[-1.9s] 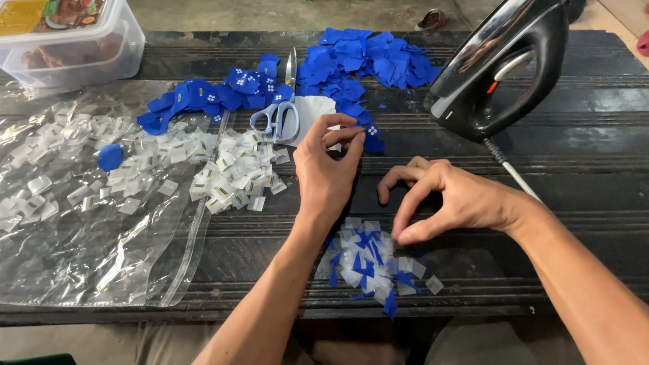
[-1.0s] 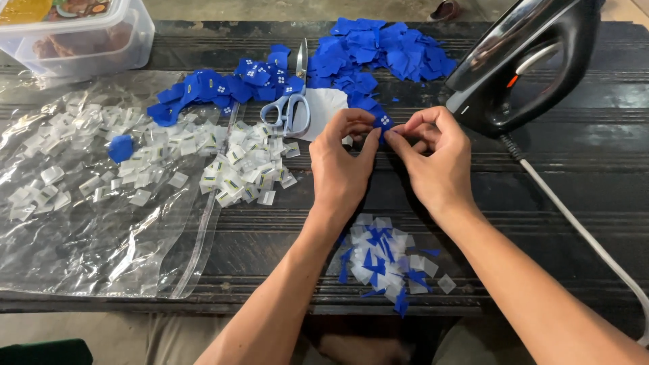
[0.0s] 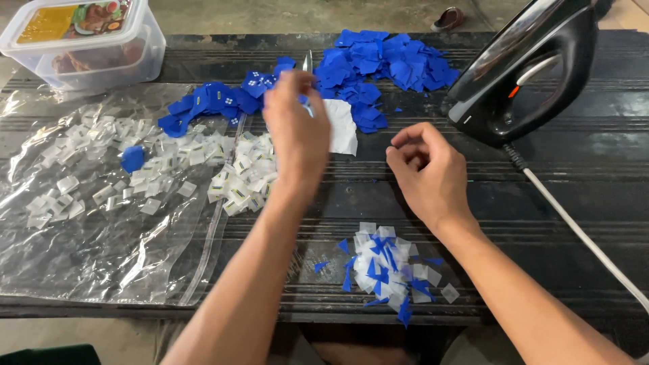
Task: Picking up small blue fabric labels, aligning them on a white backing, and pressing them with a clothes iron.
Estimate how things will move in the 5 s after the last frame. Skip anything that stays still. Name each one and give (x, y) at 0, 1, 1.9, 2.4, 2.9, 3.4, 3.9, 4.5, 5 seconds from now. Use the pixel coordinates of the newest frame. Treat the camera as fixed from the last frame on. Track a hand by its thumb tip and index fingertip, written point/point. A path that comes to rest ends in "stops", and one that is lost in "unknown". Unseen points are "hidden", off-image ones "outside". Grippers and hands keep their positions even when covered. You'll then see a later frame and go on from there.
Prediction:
left hand: (309, 95)/(313, 81) (387, 136)/(369, 120) (384, 134)/(378, 157) (376, 140)/(382, 132) (381, 150)/(379, 143) (380, 150)/(378, 140) (359, 140)/(369, 138) (266, 172)/(259, 168) (254, 172)/(258, 163)
right hand: (391, 155)/(394, 149) (400, 149)/(391, 142) (401, 150)/(395, 136) (409, 146)/(396, 140) (409, 148)/(402, 136) (395, 155)/(389, 136) (404, 149)/(395, 136) (405, 150)/(394, 142) (404, 149)/(394, 143)

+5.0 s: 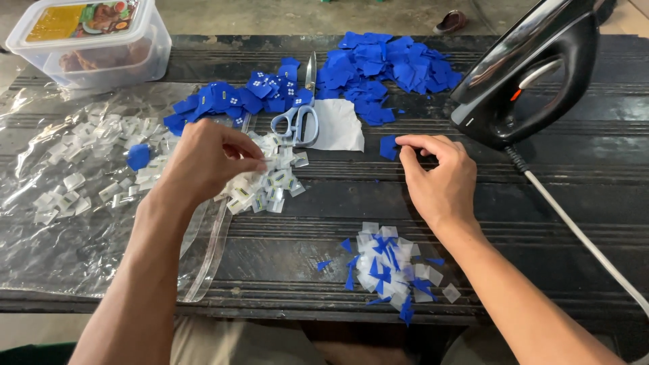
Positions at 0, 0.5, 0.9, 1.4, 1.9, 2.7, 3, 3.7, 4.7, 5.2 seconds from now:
clear logo transfer film: hidden hidden hidden (403, 128) (397, 129) (400, 128) (392, 136) (389, 141) stops
left hand: (258, 170)/(263, 161) (319, 127)/(327, 120) (395, 131)/(404, 124) (395, 140)/(397, 106) (393, 130)/(387, 109) (383, 130)/(377, 115) (383, 146)/(383, 145) (386, 152)/(384, 147) stops
right hand: (407, 149)/(397, 144) (407, 149)/(398, 144) (404, 136)/(399, 131) (403, 138)/(406, 124) (396, 131)/(400, 120) (398, 138)/(402, 123) (393, 144)/(394, 128) (391, 146)/(393, 129) (390, 147)/(387, 131) (391, 143)/(385, 130)

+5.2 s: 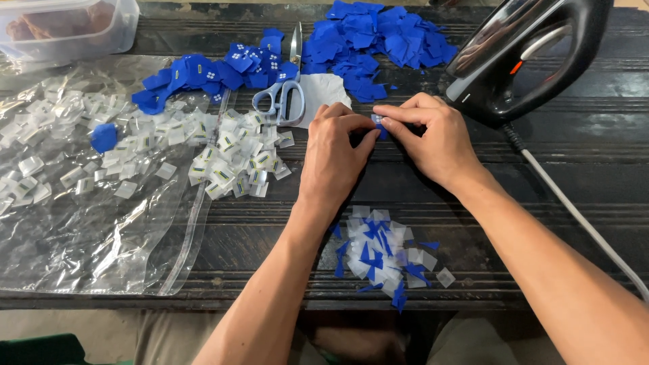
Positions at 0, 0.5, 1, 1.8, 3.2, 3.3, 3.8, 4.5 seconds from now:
white pressing sheet: (320, 94) (320, 94) (320, 94) (320, 94) (371, 92) (383, 94) (388, 132) (382, 133)
left hand: (375, 132)/(374, 127) (376, 132)/(374, 128) (376, 131)/(374, 128) (376, 131)/(374, 127) (393, 125)/(401, 121) (402, 139)/(409, 132) (386, 134)/(375, 111) (385, 142)/(366, 119)
right hand: (382, 121)/(376, 106) (382, 123)/(379, 103) (383, 121)/(378, 108) (386, 114)/(383, 99) (426, 80)/(404, 67) (420, 82)/(397, 81) (398, 120)/(390, 113) (389, 125)/(396, 115)

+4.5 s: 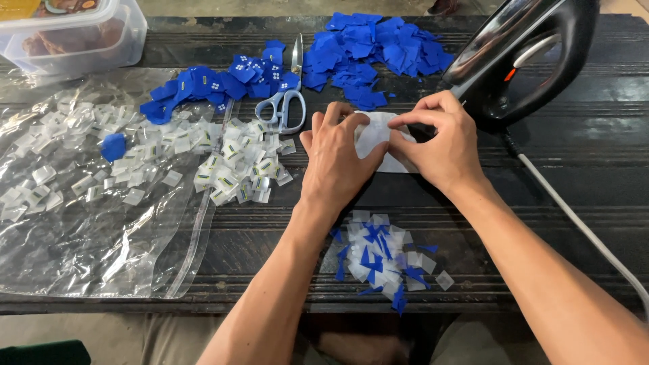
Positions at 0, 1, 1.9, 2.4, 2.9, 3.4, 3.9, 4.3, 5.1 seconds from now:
black clothes iron: (519, 60) (519, 60) (519, 45) (489, 59) (492, 129) (485, 129) (481, 130) (484, 125) (519, 38)
right hand: (389, 132)/(395, 122) (400, 139)/(403, 126) (571, 28)/(558, 59) (504, 1)/(530, 45) (451, 81)/(503, 98) (440, 88)/(494, 103) (442, 92)/(495, 106) (438, 89)/(493, 101) outside/(565, 26)

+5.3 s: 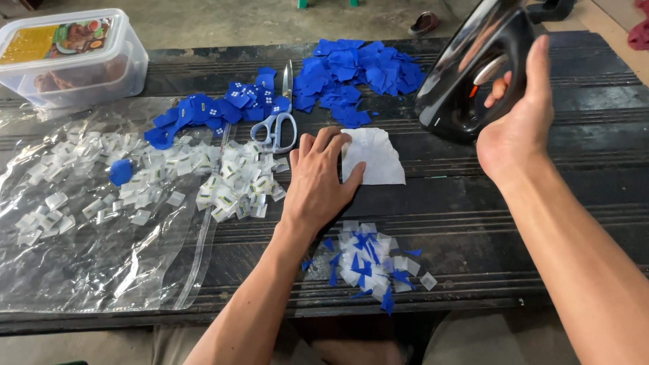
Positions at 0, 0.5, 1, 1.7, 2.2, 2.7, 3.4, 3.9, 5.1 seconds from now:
white pressing sheet: (372, 156) (376, 158) (364, 153) (359, 144) (355, 142) (360, 152) (363, 144) (363, 142) (327, 131)
left hand: (362, 165)/(348, 141) (385, 186)/(371, 164) (365, 160)/(360, 162) (351, 146)/(346, 151) (344, 143)/(341, 147) (369, 174)/(354, 143) (355, 158)/(357, 152) (352, 157)/(354, 150) (315, 143)/(319, 134)
right hand: (545, 42)/(516, 66) (538, 113)/(536, 115) (424, 138)/(421, 136) (372, 159)/(369, 155) (371, 161)/(369, 158) (370, 158)/(371, 158) (364, 164)/(369, 157) (361, 166)/(364, 158) (365, 165)/(370, 164)

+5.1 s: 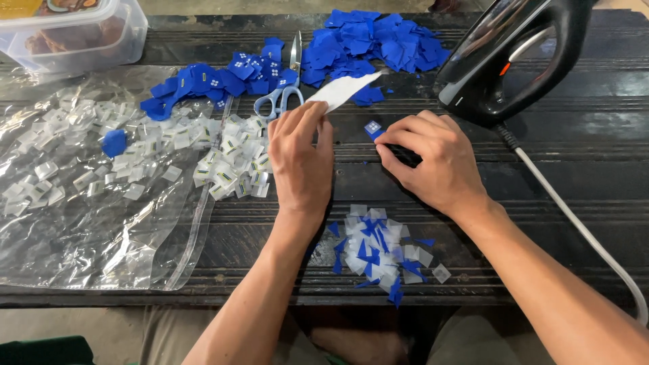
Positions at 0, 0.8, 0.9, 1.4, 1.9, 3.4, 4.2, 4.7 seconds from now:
white pressing sheet: (340, 92) (325, 103) stops
left hand: (323, 118)/(328, 108) (329, 140)/(332, 136) (325, 138)/(329, 140) (327, 142)/(331, 135) (372, 144)/(367, 130) (371, 129)/(371, 104) (371, 129)/(370, 103) (372, 131)/(371, 98)
right hand: (377, 144)/(382, 144) (391, 136)/(391, 138) (388, 139)/(389, 141) (387, 140)/(390, 141) (384, 140)/(388, 126) (377, 134)/(379, 120) stops

